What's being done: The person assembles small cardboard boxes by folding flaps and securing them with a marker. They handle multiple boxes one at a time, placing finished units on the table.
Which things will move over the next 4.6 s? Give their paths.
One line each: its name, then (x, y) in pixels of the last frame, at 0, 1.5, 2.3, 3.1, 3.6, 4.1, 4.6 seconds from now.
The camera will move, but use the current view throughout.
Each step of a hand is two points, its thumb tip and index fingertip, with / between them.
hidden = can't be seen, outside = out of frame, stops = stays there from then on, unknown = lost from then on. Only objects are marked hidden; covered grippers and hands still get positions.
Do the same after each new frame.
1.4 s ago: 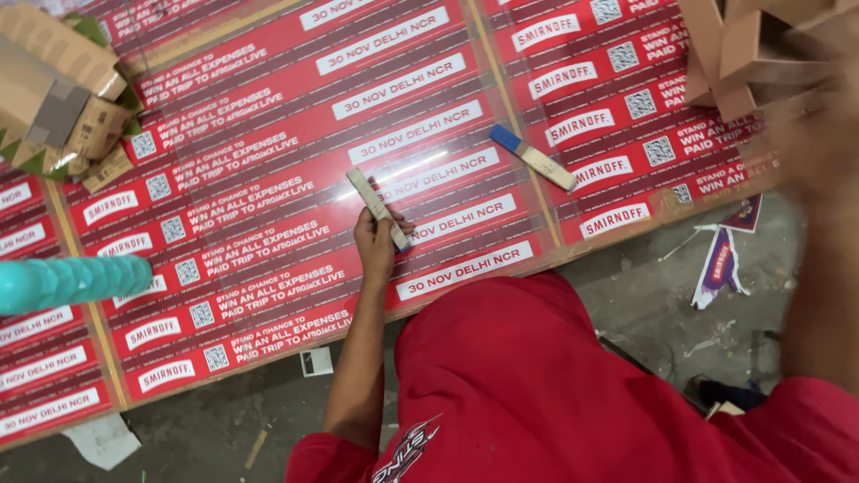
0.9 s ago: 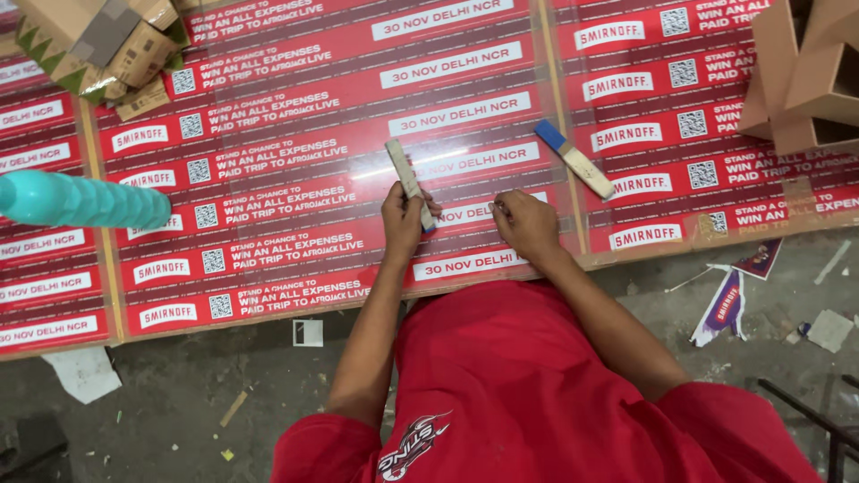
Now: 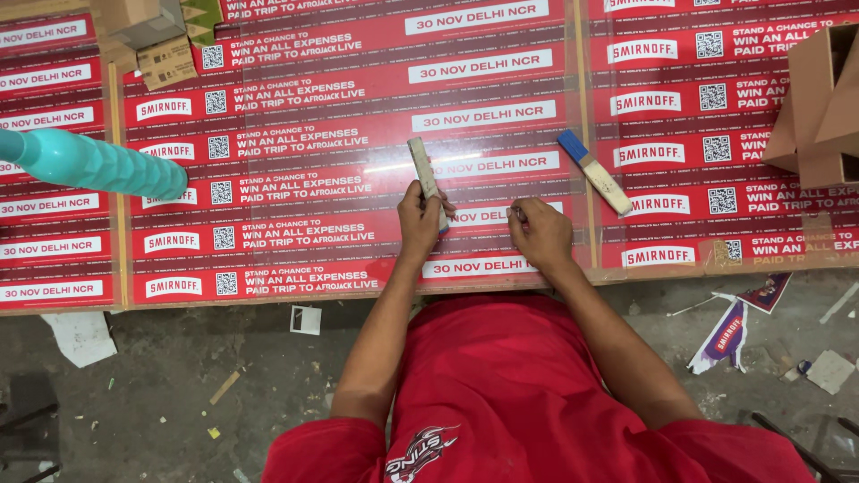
flat stick tool with blue tip: (428, 185) (416, 173) (477, 223) hidden hidden (446, 200) (494, 218)
small open cardboard box: hidden (504, 137) (461, 160) (435, 150) (412, 140) (416, 168) (449, 166)
left hand: (434, 195)/(439, 195) (411, 188)/(412, 178) (467, 227)/(471, 209) (398, 157)/(391, 149) (445, 199)/(442, 191) (447, 205)/(446, 190) (489, 233)/(487, 216)
right hand: (512, 211)/(517, 205) (541, 157)/(536, 100) (444, 136)/(440, 75) (481, 184)/(477, 150) (419, 137)/(398, 95) (422, 151)/(405, 118) (502, 170)/(504, 134)

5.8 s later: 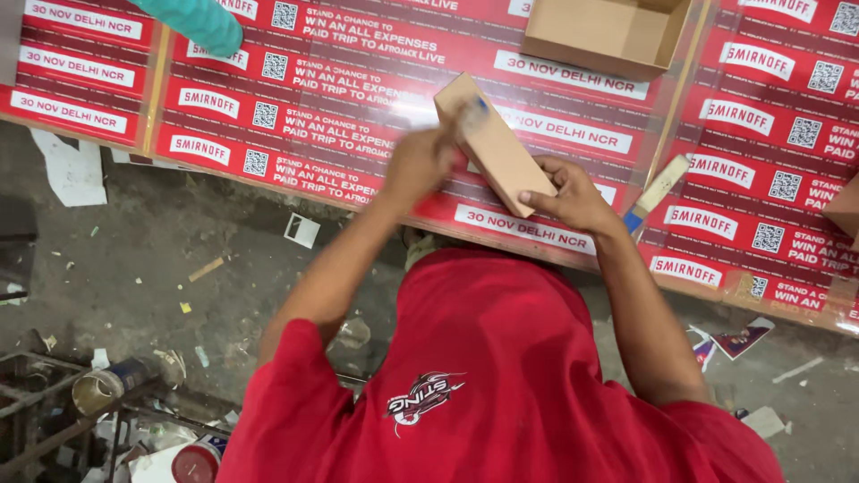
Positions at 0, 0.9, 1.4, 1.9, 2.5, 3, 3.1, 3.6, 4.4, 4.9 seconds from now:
flat stick tool with blue tip: (459, 130) (493, 213) (441, 163) (444, 152) (437, 114) (464, 139) (498, 179) (423, 51) (537, 183) (487, 98)
small open cardboard box: (495, 145) (451, 154) (446, 148) (485, 132) (508, 138) (502, 123) (510, 120) (511, 141) (540, 149) (532, 176)
left hand: (454, 146)/(469, 103) (491, 224)/(507, 192) (436, 168)/(435, 163) (439, 160)/(444, 124) (436, 132)/(444, 109) (453, 146)/(463, 116) (488, 181)/(498, 161) (431, 60)/(435, 35) (533, 192)/(555, 162) (489, 110)/(497, 80)
right hand: (522, 200)/(518, 167) (513, 156)/(491, 171) (503, 145)/(488, 170) (501, 190)/(496, 164) (524, 189)/(517, 158) (519, 201)/(518, 177) (520, 201)/(521, 175) (529, 209)/(527, 189) (550, 212)/(550, 177) (562, 225)/(557, 182)

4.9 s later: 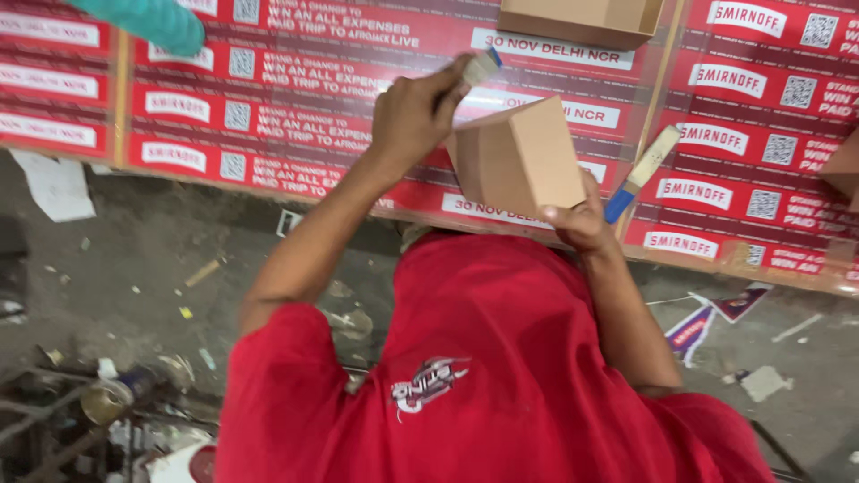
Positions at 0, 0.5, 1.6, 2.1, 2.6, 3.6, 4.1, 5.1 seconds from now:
flat stick tool with blue tip: (464, 79) (512, 149) (422, 97) (415, 113) (492, 141) (462, 127) (528, 109) (532, 183)
small open cardboard box: (518, 158) (533, 132) (748, 146) stops
small open cardboard box: (580, 19) (580, 19) (580, 19) (529, 36) (506, 118) (556, 91) (550, 109) (542, 128)
left hand: (467, 92)/(473, 60) (501, 157)/(511, 129) (419, 103)/(415, 95) (413, 122)/(411, 100) (478, 146)/(501, 110) (469, 138)/(471, 102) (512, 117)/(522, 97) (520, 179)/(553, 160)
right hand: (552, 206)/(544, 162) (526, 218)/(528, 185) (713, 209)/(728, 162) (558, 88)/(559, 79) (560, 148)/(524, 154) (555, 134)/(568, 101) (564, 149)/(554, 130) (534, 210)/(523, 188)

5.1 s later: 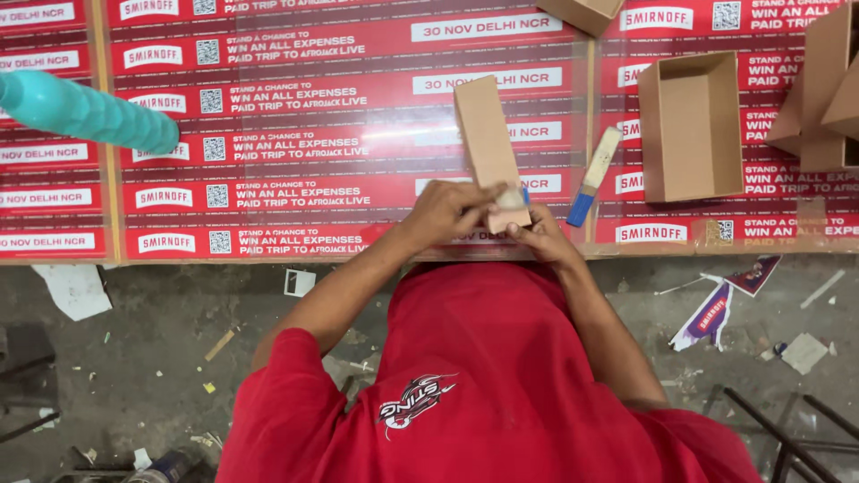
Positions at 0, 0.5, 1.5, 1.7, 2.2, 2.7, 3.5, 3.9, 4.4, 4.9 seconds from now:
flat stick tool with blue tip: (494, 203) (441, 66) (445, 105) (491, 180) (429, 68) (461, 91) (450, 125) (474, 196) (397, 181) (505, 154)
small open cardboard box: (491, 152) (474, 147) (475, 134) (489, 125) (538, 127) (503, 127) (475, 151) (473, 145) (566, 136) (561, 134)
left hand: (482, 201)/(507, 178) (443, 65)/(446, 33) (444, 119)/(452, 96) (480, 181)/(491, 163) (434, 68)/(433, 54) (484, 95)/(494, 82) (475, 106)/(477, 95) (483, 213)/(500, 202) (407, 186)/(419, 165) (533, 156)/(505, 149)
right hand: (505, 227)/(492, 208) (483, 199)/(478, 172) (494, 216)/(490, 180) (494, 206)/(494, 180) (598, 173)/(571, 150) (472, 200)/(559, 157) (472, 221)/(560, 165) (473, 220)/(554, 165) (633, 192)/(576, 178) (649, 174)/(681, 160)

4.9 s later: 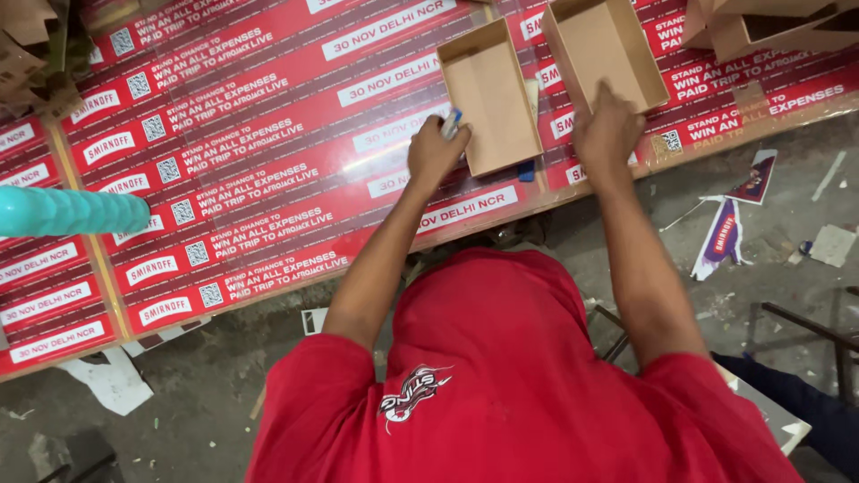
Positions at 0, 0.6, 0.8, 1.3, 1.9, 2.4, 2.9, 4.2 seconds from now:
flat stick tool with blue tip: (444, 133) (360, 166) (370, 161) (375, 162) (489, 158) (488, 170) (405, 225) (366, 152)
cream stick tool with blue taped end: (530, 129) (530, 129) (530, 129) (530, 129) (530, 129) (530, 129) (408, 190) (323, 98)
small open cardboard box: (604, 54) (453, 90) (452, 98) (459, 99) (671, 48) (653, 54) (395, 60) (261, 190)
small open cardboard box: (490, 98) (383, 143) (385, 136) (390, 136) (575, 47) (565, 60) (318, 118) (202, 216)
left hand: (468, 126)/(443, 128) (365, 169)/(360, 166) (373, 167)/(369, 164) (381, 159)/(375, 158) (522, 147)/(500, 130) (516, 168)/(503, 138) (434, 216)/(414, 193) (385, 127)/(352, 119)
right hand: (581, 108)/(605, 85) (437, 149)/(448, 155) (429, 161)/(450, 165) (441, 159)/(453, 163) (617, 99)/(623, 106) (607, 104)/(614, 108) (409, 136)/(413, 133) (456, 63)/(461, 61)

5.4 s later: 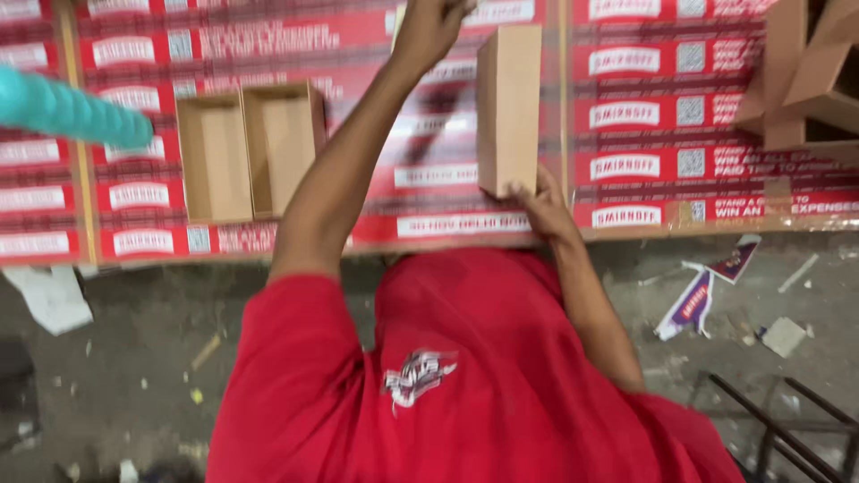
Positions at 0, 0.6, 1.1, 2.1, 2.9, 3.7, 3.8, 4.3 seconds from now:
flat stick tool with blue tip: hidden (509, 126) (501, 166) (512, 172) (499, 76) (468, 136) (467, 153) (482, 94)
small open cardboard box: (510, 111) (520, 117) (501, 108) (523, 154) (533, 124) (517, 110) (519, 112) (515, 134)
left hand: outside/(472, 8) (493, 128)/(528, 104) (487, 172)/(515, 152) (493, 178)/(529, 157) (503, 78)/(515, 62) (476, 120)/(479, 109) (480, 124)/(483, 115) (513, 104)/(525, 82)
right hand: (513, 180)/(514, 153) (514, 165)/(511, 145) (498, 190)/(499, 173) (513, 206)/(519, 167) (518, 184)/(566, 102) (525, 148)/(547, 114) (547, 135)/(557, 100) (515, 197)/(518, 174)

